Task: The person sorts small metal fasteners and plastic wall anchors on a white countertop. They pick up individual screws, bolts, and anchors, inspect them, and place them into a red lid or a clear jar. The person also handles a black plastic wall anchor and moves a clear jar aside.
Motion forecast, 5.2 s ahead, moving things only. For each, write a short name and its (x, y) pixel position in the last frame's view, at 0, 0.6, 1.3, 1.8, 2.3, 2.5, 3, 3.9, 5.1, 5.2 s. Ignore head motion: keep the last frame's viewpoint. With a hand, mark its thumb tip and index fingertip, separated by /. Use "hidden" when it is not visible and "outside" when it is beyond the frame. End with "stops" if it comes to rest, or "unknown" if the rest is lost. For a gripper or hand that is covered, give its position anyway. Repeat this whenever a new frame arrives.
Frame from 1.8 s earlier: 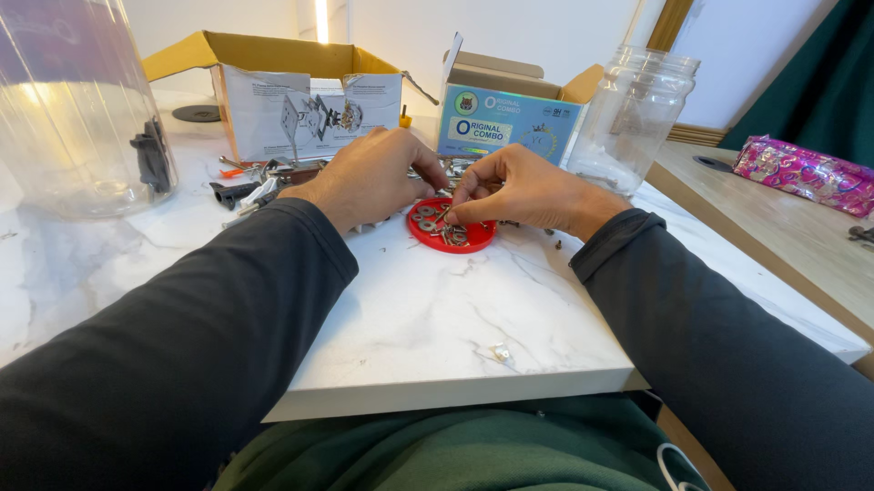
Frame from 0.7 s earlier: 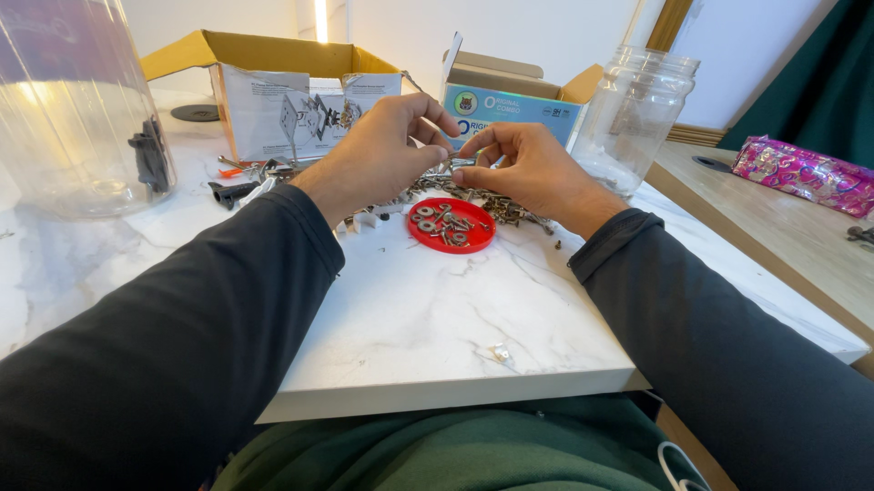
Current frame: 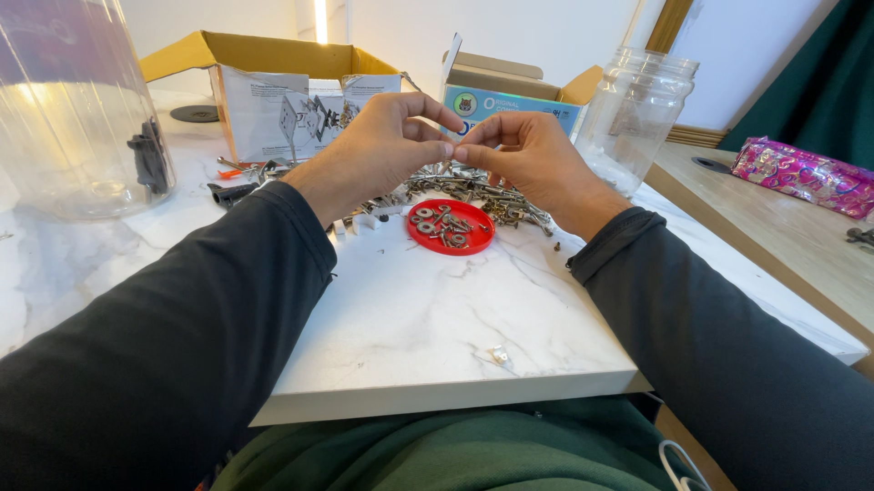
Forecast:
small silver screw: (455, 145) (442, 204) hidden hidden hidden hidden hidden hidden hidden hidden
black plastic wall anchor: hidden hidden hidden hidden (398, 159) (398, 159) (398, 157) (445, 121) (466, 95) (451, 98)
left hand: (454, 151)/(456, 133) (402, 154)/(399, 147) (400, 172)/(393, 176) (364, 178)/(369, 174) (367, 168)/(380, 170) (385, 152)/(386, 145) (377, 156)/(389, 151) (435, 113)/(447, 79) (376, 144)/(360, 106) (378, 145)/(362, 110)
right hand: (459, 155)/(464, 154) (450, 208)/(460, 209) (483, 180)/(487, 172) (476, 185)/(470, 175) (477, 185)/(469, 175) (475, 182)/(468, 172) (470, 181)/(467, 173) (450, 137)/(444, 122) (489, 96)/(483, 93) (475, 101)/(466, 97)

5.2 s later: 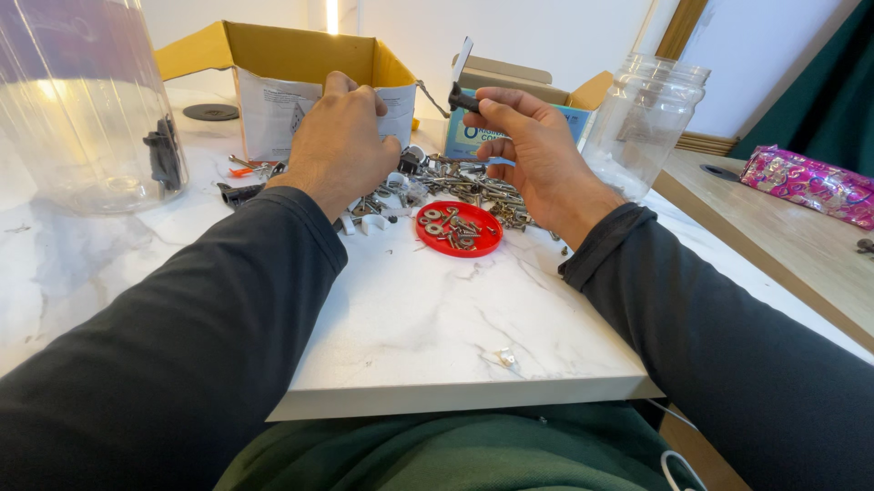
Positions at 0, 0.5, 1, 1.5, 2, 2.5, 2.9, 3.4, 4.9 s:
black plastic wall anchor: (463, 101) (401, 59) hidden hidden hidden hidden hidden hidden hidden
thin metal screw: hidden hidden hidden hidden hidden hidden (432, 141) (439, 123) (500, 60)
left hand: (389, 146)/(373, 111) (390, 148)/(379, 118) (389, 144)/(380, 117) (403, 130)/(398, 101) (422, 133)/(422, 129) (410, 143)/(415, 140) (409, 143)/(417, 138) (422, 135)/(420, 112) (404, 119)/(406, 117)
right hand: (487, 105)/(478, 101) (417, 71)/(411, 53) (443, 80)/(432, 73) (455, 125)/(443, 121) (441, 129)/(435, 128) (439, 135)/(435, 125) (442, 148)/(438, 139) (439, 122)/(434, 115) (510, 69)/(519, 61)

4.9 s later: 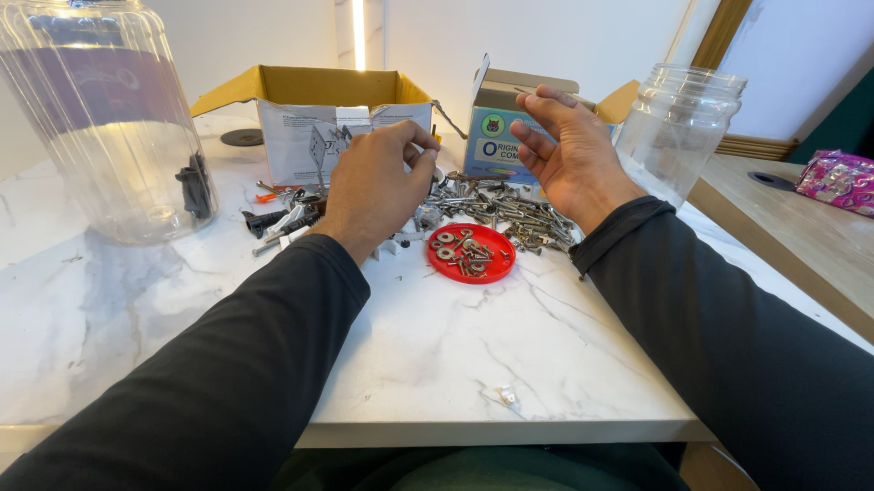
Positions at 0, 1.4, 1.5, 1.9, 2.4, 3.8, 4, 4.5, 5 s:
silver screw hook: hidden hidden hidden hidden (458, 195) (436, 145) (437, 143) (508, 82) (503, 91)
left hand: (427, 157)/(430, 154) (427, 193)/(427, 177) (427, 199)/(428, 181) (425, 199)/(423, 193) (429, 191)/(427, 182) (424, 134)/(424, 131) (426, 126)/(424, 119) (432, 163)/(426, 165) (434, 172)/(425, 174)
right hand: (535, 101)/(544, 91) (477, 183)/(479, 171) (468, 195)/(470, 182) (473, 202)/(464, 191) (470, 195)/(464, 187) (452, 153)/(447, 146) (455, 149)/(447, 143) (530, 96)/(525, 81) (535, 95)/(529, 89)

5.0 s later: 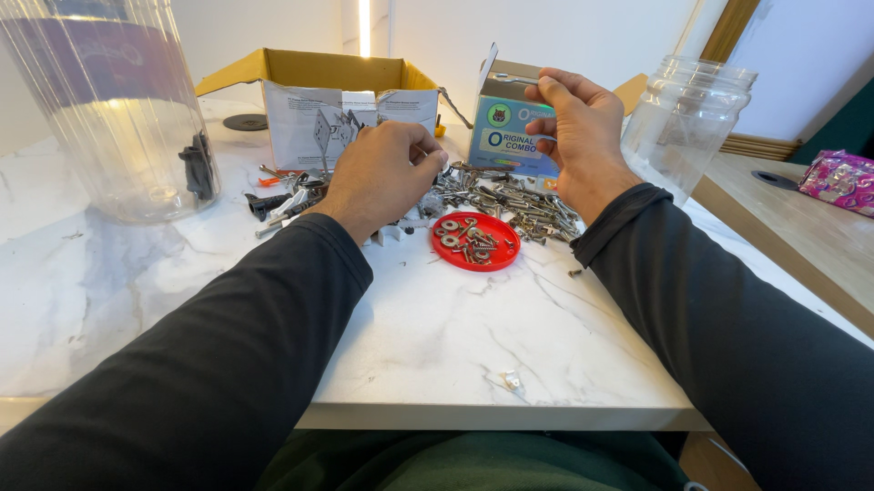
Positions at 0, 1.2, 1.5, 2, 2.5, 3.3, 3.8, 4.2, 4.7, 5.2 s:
short metal bolt: hidden hidden hidden hidden (484, 181) (495, 153) (458, 147) (452, 151) (448, 139) (450, 134)
small metal washer: hidden hidden hidden hidden hidden (498, 155) (474, 154) (453, 153) (448, 140) (451, 134)
left hand: (442, 160)/(432, 162) (442, 172)/(433, 171) (444, 188)/(436, 182) (442, 188)/(437, 183) (427, 187)/(423, 180) (420, 123)/(415, 113) (465, 160)/(454, 133) (446, 146)/(443, 138) (440, 135)/(441, 131) (428, 134)/(446, 128)
right hand: (546, 83)/(540, 77) (476, 186)/(471, 175) (481, 184)/(478, 167) (485, 185)/(482, 176) (487, 189)/(479, 170) (496, 139)/(500, 111) (468, 136)/(475, 115) (468, 136)/(469, 123) (462, 138)/(464, 115) (470, 132)/(470, 111)

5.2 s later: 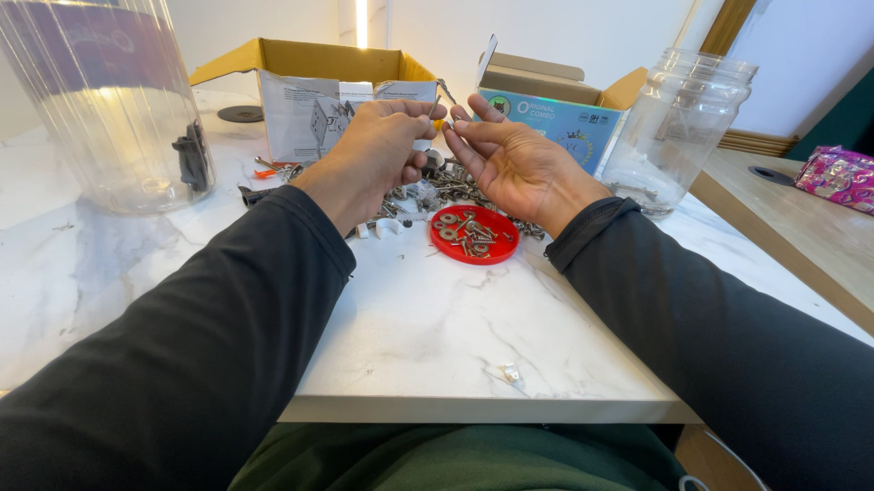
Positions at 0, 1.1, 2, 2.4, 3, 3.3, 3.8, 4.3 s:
small metal washer: (448, 125) (452, 118) (453, 117) (451, 124) (453, 130) (450, 143) (457, 136) hidden
left hand: (425, 124)/(443, 119) (452, 129)/(445, 117) (453, 129)/(443, 120) (453, 136)/(446, 121) (453, 140)/(445, 128) (449, 124)/(431, 141) (458, 148)/(453, 134) (452, 122)/(438, 147)
right hand: (467, 123)/(467, 102) (470, 114)/(472, 106) (467, 114)/(473, 102) (462, 123)/(462, 121) (463, 127)/(462, 124) (465, 132)/(471, 125) (470, 128)/(476, 123) (467, 118)/(485, 114)

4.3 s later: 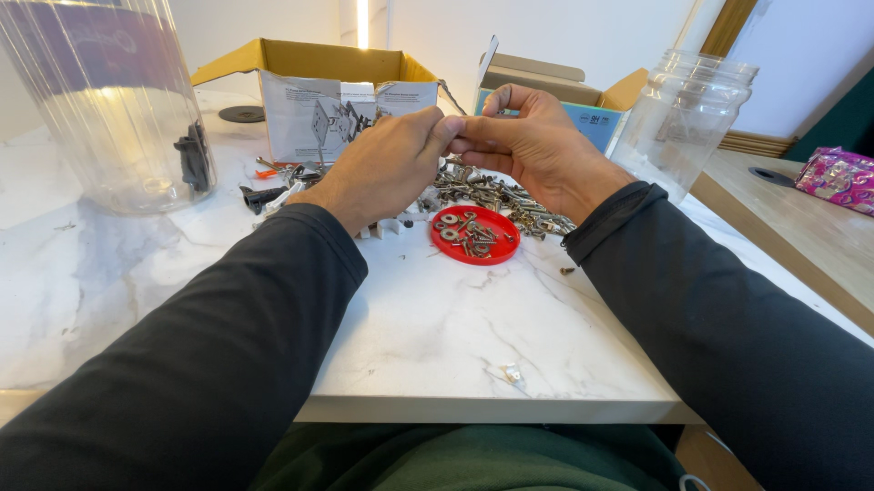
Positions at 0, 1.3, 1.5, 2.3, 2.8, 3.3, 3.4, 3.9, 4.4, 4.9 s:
short metal bolt: (457, 130) (462, 130) (465, 130) (462, 126) (462, 121) (465, 133) (461, 133) (471, 149) (458, 141) (445, 115)
small metal washer: hidden (464, 130) (465, 129) (466, 126) (465, 121) (468, 133) (464, 133) (474, 150) (466, 140) (482, 221)
left hand: (453, 122)/(439, 147) (464, 139)/(462, 127) (464, 126)/(454, 129) (457, 139)/(457, 121) (459, 130)/(453, 119) (465, 144)/(465, 129) (463, 143)/(457, 134) (470, 157)/(465, 151) (457, 140)/(458, 137) (445, 110)/(443, 131)
right hand: (468, 118)/(486, 114) (476, 126)/(473, 123) (479, 124)/(481, 120) (481, 129)/(482, 118) (478, 122)/(480, 121) (469, 136)/(479, 126) (469, 134)/(480, 126) (473, 149)/(481, 141) (480, 135)/(482, 127) (487, 217)/(479, 202)

